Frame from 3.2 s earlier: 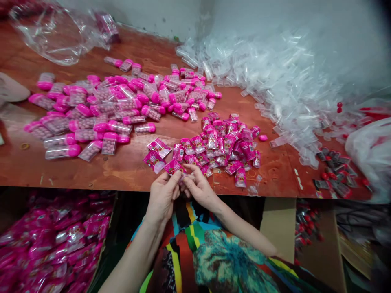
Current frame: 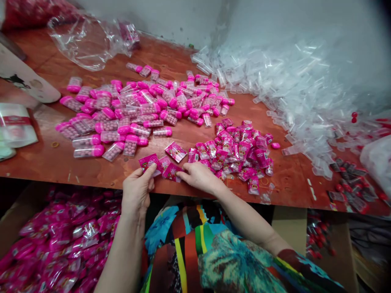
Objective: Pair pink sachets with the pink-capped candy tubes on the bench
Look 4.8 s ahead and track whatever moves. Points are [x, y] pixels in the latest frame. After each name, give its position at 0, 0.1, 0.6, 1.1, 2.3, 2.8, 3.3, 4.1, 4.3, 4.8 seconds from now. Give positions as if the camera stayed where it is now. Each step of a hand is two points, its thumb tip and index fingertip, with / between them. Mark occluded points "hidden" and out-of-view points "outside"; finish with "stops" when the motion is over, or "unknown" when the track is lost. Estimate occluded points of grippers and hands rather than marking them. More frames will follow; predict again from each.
pink printed sachet: [149, 162] [152, 163] [171, 154] [167, 149] [179, 167] [187, 167] [188, 166] [187, 164] [186, 161] [191, 169]
pink-capped candy tube: [162, 131] [162, 131] [162, 131] [162, 131] [202, 175] [200, 173] [202, 170] [199, 175] stops
left hand: [162, 163]/[148, 177] [163, 163]/[150, 176] [182, 157]/[169, 171] [168, 150]/[160, 163] [178, 157]/[171, 169] [187, 156]/[181, 171] [187, 156]/[179, 170] [199, 165]/[189, 180] [196, 164]/[190, 180] [204, 171]/[192, 179]
right hand: [174, 173]/[183, 176] [175, 172]/[182, 171] [171, 159]/[177, 166] [169, 147]/[173, 155] [195, 167]/[193, 157] [195, 172]/[195, 164] [197, 170]/[197, 163] [189, 177]/[191, 162] [197, 174]/[191, 164] [198, 178]/[194, 167]

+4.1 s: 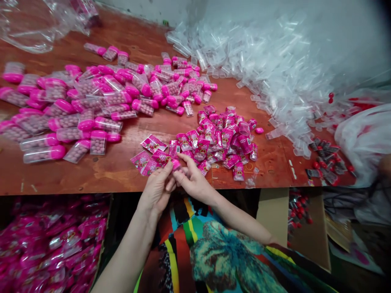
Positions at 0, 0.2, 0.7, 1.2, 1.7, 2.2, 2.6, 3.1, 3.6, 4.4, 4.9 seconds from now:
pink printed sachet: [164, 158] [163, 155] [169, 163] [200, 174] [201, 170] stops
pink-capped candy tube: [179, 168] [177, 169] [175, 168] [200, 174] [201, 170] stops
pink printed sachet: [148, 168] [148, 168] [148, 168] [148, 168] [155, 186] [154, 161] [135, 139] [136, 149] [139, 157] [152, 152] [154, 153]
pink-capped candy tube: [189, 108] [189, 108] [189, 108] [189, 108] [189, 108] [189, 108] [189, 108] [189, 108] [171, 159] [171, 166] [168, 169]
left hand: [177, 159]/[169, 175] [174, 158]/[170, 175] [182, 165]/[172, 173] [167, 169]/[165, 174] [159, 186]/[157, 203] [159, 165]/[158, 178] [147, 143]/[141, 161] [142, 144]/[135, 162] [144, 147]/[141, 165] [158, 152]/[158, 166] [168, 158]/[168, 174]
right hand: [167, 172]/[171, 156] [174, 168]/[172, 158] [176, 172]/[175, 160] [188, 161]/[194, 143] [165, 196]/[161, 190] [156, 168]/[154, 161] [176, 117]/[172, 118] [182, 115]/[180, 105] [159, 167]/[166, 153] [161, 175]/[164, 152] [167, 168]/[165, 156]

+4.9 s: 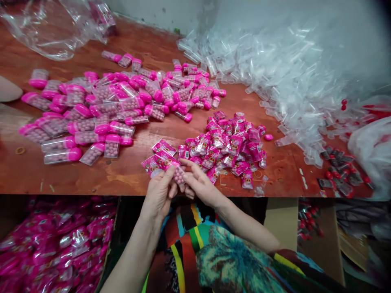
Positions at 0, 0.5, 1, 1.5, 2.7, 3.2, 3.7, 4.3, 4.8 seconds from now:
pink printed sachet: [167, 160] [172, 166] hidden hidden hidden hidden hidden hidden hidden
pink printed sachet: [150, 164] [150, 164] [150, 164] [140, 198] [128, 179] [157, 170] [169, 168] [173, 170] [197, 158]
pink-capped candy tube: [112, 146] [112, 146] [112, 146] [112, 146] [161, 157] [178, 174] [184, 174] [179, 174] [197, 158]
left hand: [179, 163]/[177, 179] [182, 166]/[179, 184] [147, 179]/[150, 195] [154, 193]/[149, 210] [140, 168]/[139, 182] [165, 160]/[164, 176] [182, 169]/[177, 185] [188, 176]/[181, 186] [184, 173]/[181, 174]
right hand: [177, 173]/[174, 161] [178, 172]/[175, 162] [155, 192]/[159, 170] [148, 189]/[146, 190] [149, 164]/[153, 156] [166, 177]/[172, 163] [172, 182]/[173, 159] [179, 177]/[175, 163] [194, 166]/[194, 151]

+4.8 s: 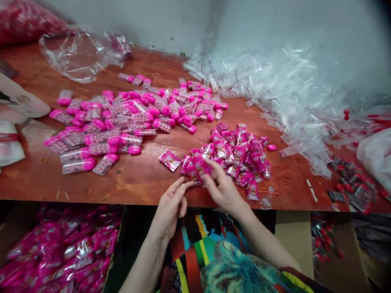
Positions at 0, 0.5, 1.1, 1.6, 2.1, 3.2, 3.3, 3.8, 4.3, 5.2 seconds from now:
pink printed sachet: [170, 160] [167, 158] [137, 176] [134, 179] [139, 177] [167, 178] [167, 178] [171, 182] [170, 181] [188, 177]
pink-capped candy tube: [131, 140] [131, 140] [131, 140] [126, 139] [159, 165] [189, 184] [190, 183] [189, 185] [191, 189] [202, 175]
left hand: [190, 181]/[187, 183] [167, 178]/[164, 185] [144, 169]/[143, 191] [144, 173]/[137, 195] [147, 172]/[141, 186] [168, 171]/[164, 180] [169, 170]/[164, 181] [174, 169]/[169, 184] [171, 169]/[168, 187] [190, 179]/[184, 190]
right hand: [200, 175]/[200, 160] [169, 167]/[168, 166] [148, 171]/[148, 173] [131, 143]/[132, 143] [157, 170]/[163, 168] [179, 191]/[182, 174] [179, 191]/[182, 173] [179, 193]/[182, 175] [184, 197]/[186, 179] [190, 178]/[191, 183]

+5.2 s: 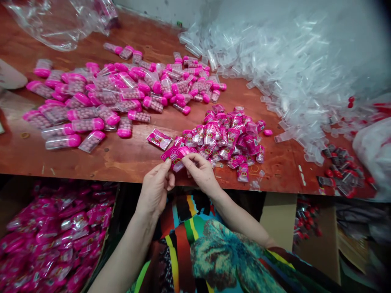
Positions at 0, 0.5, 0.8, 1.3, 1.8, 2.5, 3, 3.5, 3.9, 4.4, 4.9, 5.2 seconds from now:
pink printed sachet: [174, 156] [169, 159] [166, 158] [164, 157] [164, 160] [171, 161] [211, 137] hidden hidden hidden hidden hidden
pink-capped candy tube: [190, 155] [191, 151] [187, 163] [183, 167] [182, 167] [177, 165] [211, 137] hidden hidden hidden hidden hidden
pink printed sachet: [159, 139] [159, 139] [159, 139] [159, 139] [159, 139] [159, 139] [159, 139] [159, 139] [159, 139] [166, 143] [170, 160] [169, 154]
pink-capped candy tube: [125, 127] [125, 127] [125, 127] [125, 127] [125, 127] [125, 127] [125, 127] [125, 127] [112, 134] [180, 145] [178, 148] [183, 149]
left hand: [176, 158]/[172, 171] [178, 162]/[168, 171] [174, 157]/[167, 166] [175, 157]/[168, 172] [183, 161]/[175, 178] [185, 164]/[178, 176] [188, 167]/[187, 163] [158, 148]/[156, 156] [153, 170]/[153, 175] [167, 146]/[170, 140] [172, 162]/[177, 150] [168, 167]/[174, 155]
right hand: [178, 158]/[180, 164] [190, 155]/[184, 154] [183, 169]/[182, 160] [178, 175]/[178, 162] [179, 170]/[177, 159] [178, 163]/[178, 160] [205, 149]/[208, 139] [133, 125]/[131, 128] [110, 140]/[112, 143] [171, 140]/[175, 147] [172, 150]/[177, 149] [174, 148]/[180, 148]

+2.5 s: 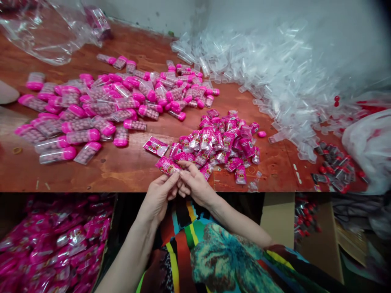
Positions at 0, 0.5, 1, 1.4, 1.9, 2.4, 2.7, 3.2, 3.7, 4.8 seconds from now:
pink printed sachet: [169, 167] [208, 141] hidden hidden hidden hidden hidden hidden hidden hidden
pink-capped candy tube: [175, 171] [208, 141] hidden hidden hidden hidden hidden hidden hidden hidden
pink printed sachet: [156, 146] [156, 146] [156, 146] [156, 146] [162, 148] [169, 166] [167, 159] [167, 164] [164, 164] [175, 172]
pink-capped candy tube: [122, 136] [122, 136] [122, 136] [107, 141] [176, 151] [176, 153] [182, 153] [190, 163] [188, 161] [188, 156]
left hand: [183, 170]/[177, 182] [186, 173]/[185, 168] [156, 155]/[153, 162] [151, 176]/[152, 182] [164, 152]/[167, 145] [170, 167]/[174, 155] [166, 172]/[172, 160] [171, 169]/[172, 167] [165, 166]/[170, 164] [178, 170]/[172, 174]
right hand: [176, 169]/[176, 165] [202, 153]/[205, 143] [129, 133]/[127, 135] [107, 148]/[108, 152] [168, 147]/[172, 153] [170, 156]/[175, 154] [172, 154]/[177, 153] [176, 167]/[182, 158] [173, 165]/[180, 155] [173, 162]/[180, 153]

